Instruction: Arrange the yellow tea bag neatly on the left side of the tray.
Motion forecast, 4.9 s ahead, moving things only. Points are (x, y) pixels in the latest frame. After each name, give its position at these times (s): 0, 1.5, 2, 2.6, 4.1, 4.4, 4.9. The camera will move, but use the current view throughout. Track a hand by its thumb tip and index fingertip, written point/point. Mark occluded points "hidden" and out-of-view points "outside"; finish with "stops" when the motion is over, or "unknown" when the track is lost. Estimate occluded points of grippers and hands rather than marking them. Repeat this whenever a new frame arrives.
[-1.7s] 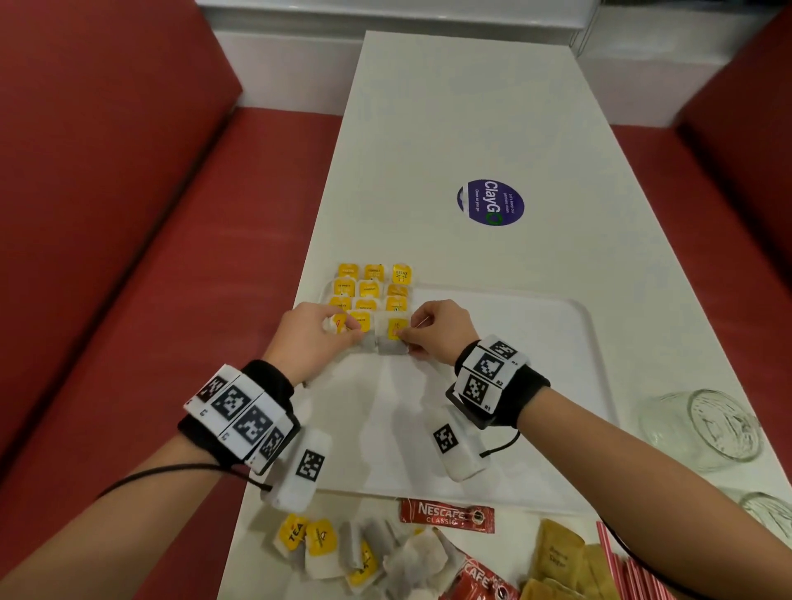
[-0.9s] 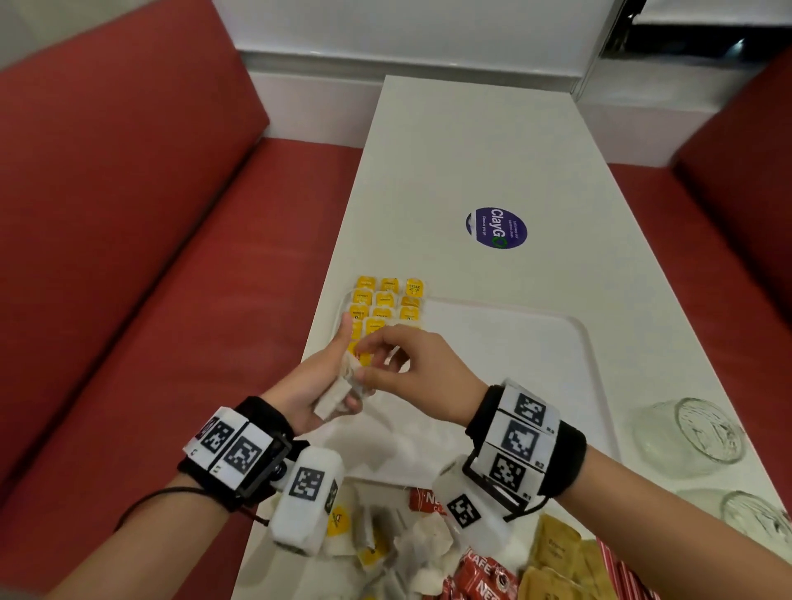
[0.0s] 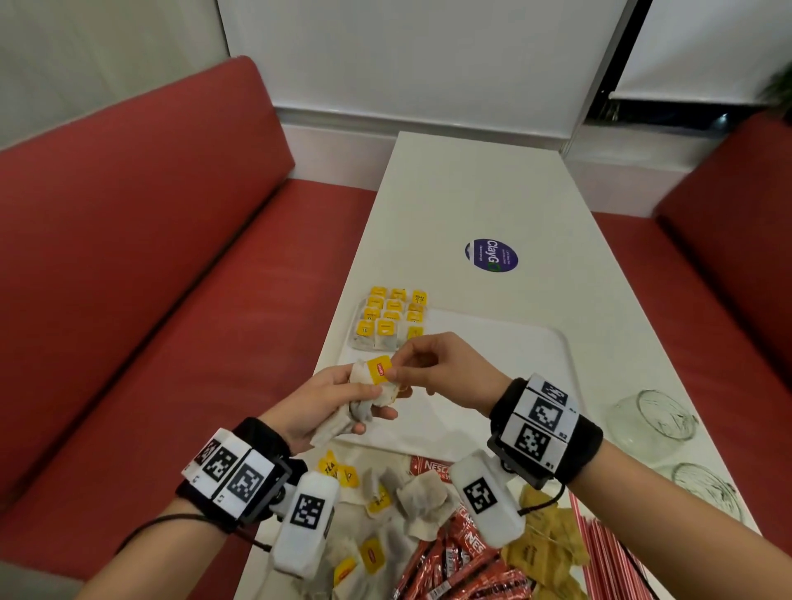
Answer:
yellow-tagged tea bag: (379, 376) (396, 346) (398, 357) (392, 348) (390, 350) (379, 356) (363, 344)
bunch of tea bags: (343, 414) (354, 379) (364, 370) (351, 376) (356, 356) (348, 354) (342, 337)
left hand: (384, 386)/(397, 377) (367, 351)/(378, 343) (378, 323)/(393, 327) (381, 335)/(387, 344) (386, 349)/(389, 355) (375, 349)/(367, 351) (359, 343)/(351, 345)
right hand: (387, 371)/(390, 373) (403, 345)/(400, 337) (390, 369)/(395, 350) (397, 346)/(400, 340) (388, 351)/(391, 340) (382, 355)/(391, 343) (373, 351)/(365, 342)

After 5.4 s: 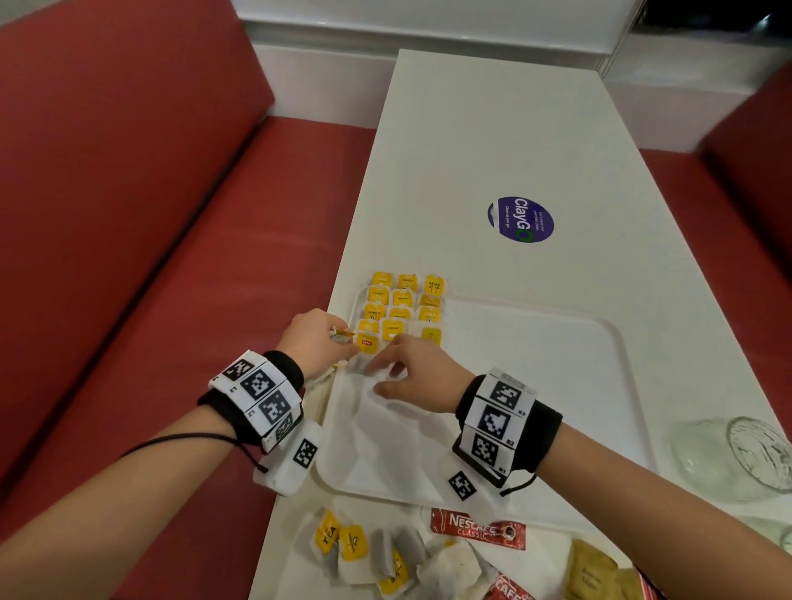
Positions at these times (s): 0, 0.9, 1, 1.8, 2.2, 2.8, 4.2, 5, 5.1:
yellow-tagged tea bag: hidden (382, 377) (390, 388) (430, 389) (411, 394) (397, 367) (391, 346) stops
bunch of tea bags: (339, 334) (358, 406) (359, 423) (366, 438) (357, 398) (356, 357) (352, 334) (389, 504) (391, 517)
left hand: (359, 343)/(347, 333) (391, 336)/(408, 366) (397, 344)/(421, 380) (403, 380)/(420, 400) (396, 393)/(395, 403) (393, 366)/(380, 364) (389, 340)/(372, 338) (475, 497)/(469, 447) (486, 519)/(478, 444)
right hand: (373, 384)/(365, 364) (398, 390)/(395, 369) (408, 410)/(396, 385) (435, 393)/(434, 387) (424, 403)/(431, 397) (409, 391)/(401, 377) (391, 396)/(386, 368) (419, 434)/(411, 425) (420, 449)/(417, 433)

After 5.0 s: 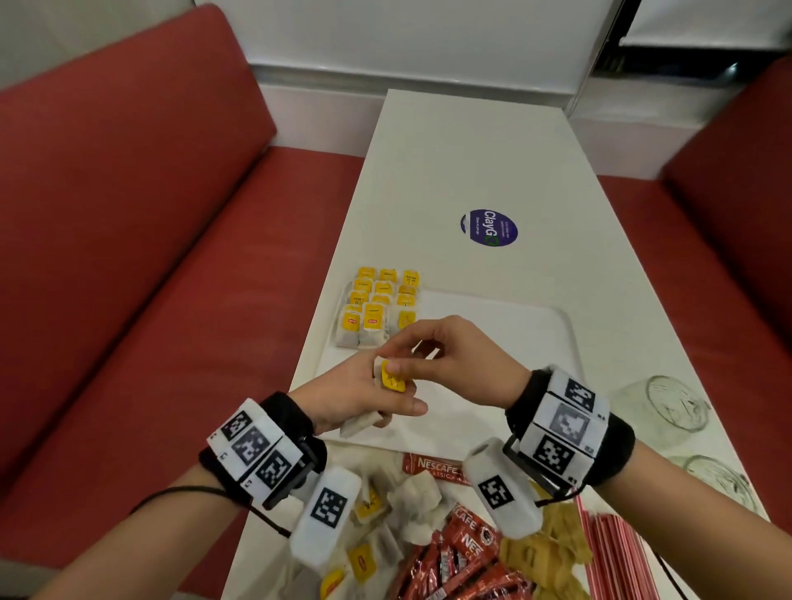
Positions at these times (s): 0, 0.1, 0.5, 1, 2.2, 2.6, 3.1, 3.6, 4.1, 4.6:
yellow-tagged tea bag: (391, 376) (391, 383) (401, 379) (413, 369) (399, 332) (396, 328) stops
yellow-tagged tea bag: hidden hidden hidden hidden hidden hidden hidden hidden (366, 356) (385, 378)
bunch of tea bags: (361, 421) (362, 427) (353, 444) (343, 421) hidden hidden hidden hidden (358, 368) (360, 397)
left hand: (427, 411)/(426, 381) (433, 422)/(432, 377) (427, 421)/(429, 386) (395, 371)/(397, 374) (395, 326)/(387, 327) (393, 326)/(386, 325) (392, 324)/(384, 322) (370, 292)/(378, 332) (349, 287)/(390, 333) (372, 336)/(400, 356)
right hand: (385, 364)/(378, 358) (385, 375)/(384, 365) (402, 360)/(408, 359) (406, 349)/(415, 333) (405, 336)/(412, 333) (404, 331)/(410, 330) (397, 343)/(406, 339) (388, 342)/(398, 335) (350, 366)/(366, 354) (395, 374)/(388, 368)

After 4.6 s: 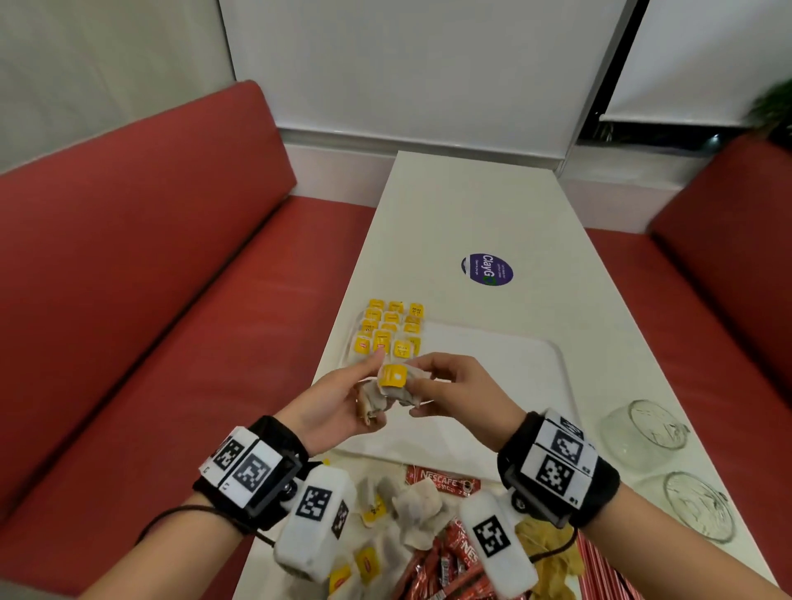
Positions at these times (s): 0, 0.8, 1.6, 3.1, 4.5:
yellow-tagged tea bag: (395, 381) (391, 372) (358, 364) stops
left hand: (385, 346)/(407, 366) (381, 367)/(376, 365) (354, 362)/(350, 357) (380, 340)/(430, 378) (401, 379)/(406, 375)
right hand: (403, 379)/(397, 375) (393, 369)/(400, 369) (369, 392)/(364, 381) (382, 424)/(378, 392) (406, 386)/(394, 370)

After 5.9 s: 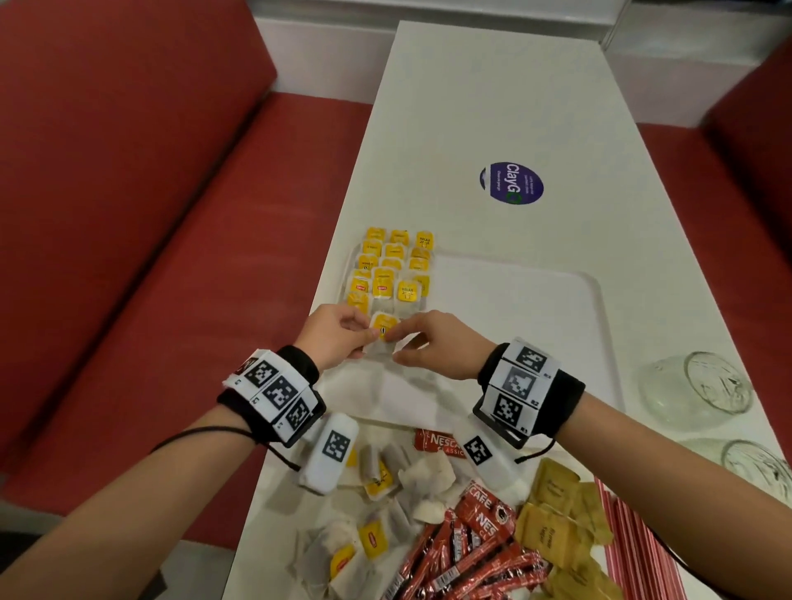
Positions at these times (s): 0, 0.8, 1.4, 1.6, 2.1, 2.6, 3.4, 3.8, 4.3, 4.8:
yellow-tagged tea bag: (382, 329) (376, 314) stops
bunch of tea bags: (353, 548) (353, 548) (353, 548) (353, 548) (353, 548) (353, 548) (353, 548) (361, 552) (353, 530) (343, 497)
left hand: (377, 331)/(369, 331) (364, 319)/(357, 313) (350, 322)/(353, 308) (351, 324)/(351, 311) (352, 324)/(352, 314) (354, 320)/(350, 317) outside/(354, 500) (366, 582)/(346, 515) (359, 538)/(359, 497) (363, 481)/(363, 490)
right hand: (392, 354)/(382, 336) (390, 342)/(383, 313) (381, 358)/(371, 328) (380, 358)/(372, 327) (384, 360)/(380, 340) (380, 357)/(368, 330) (419, 517)/(410, 448) outside/(373, 554) (379, 541)/(381, 502) (390, 490)/(393, 484)

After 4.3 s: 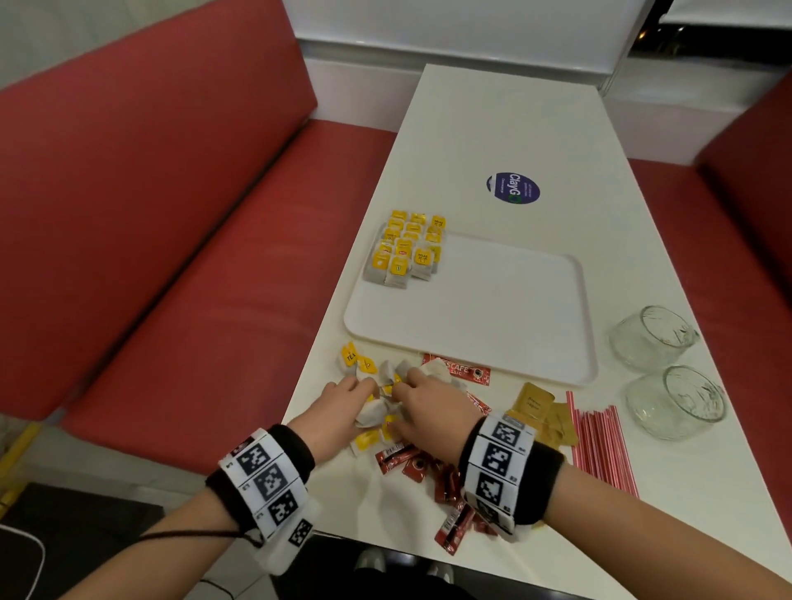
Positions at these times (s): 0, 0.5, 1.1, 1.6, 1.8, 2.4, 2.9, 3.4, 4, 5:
yellow-tagged tea bag: hidden (406, 359) (421, 297) (430, 263) (434, 265) (436, 259) (433, 258) (419, 262) (421, 257) (423, 253)
bunch of tea bags: (372, 413) (370, 365) (387, 301) (394, 259) (392, 264) (395, 272) (400, 286) (395, 308) (401, 309) (394, 302)
left hand: (376, 423)/(377, 398) (387, 353)/(385, 367) (402, 278)/(425, 287) (412, 269)/(423, 248) (408, 258)/(410, 261) (392, 221)/(414, 268) (416, 267)/(425, 272) (416, 292)/(416, 282) (417, 299)/(424, 279) (411, 276)/(419, 282)
right hand: (393, 415)/(395, 396) (406, 359)/(407, 358) (414, 298)/(424, 298) (423, 267)/(428, 271) (426, 268)/(427, 275) (428, 262)/(432, 263) (433, 265)/(433, 262) (419, 270)/(426, 265) (425, 265)/(436, 256) (425, 275)/(421, 271)

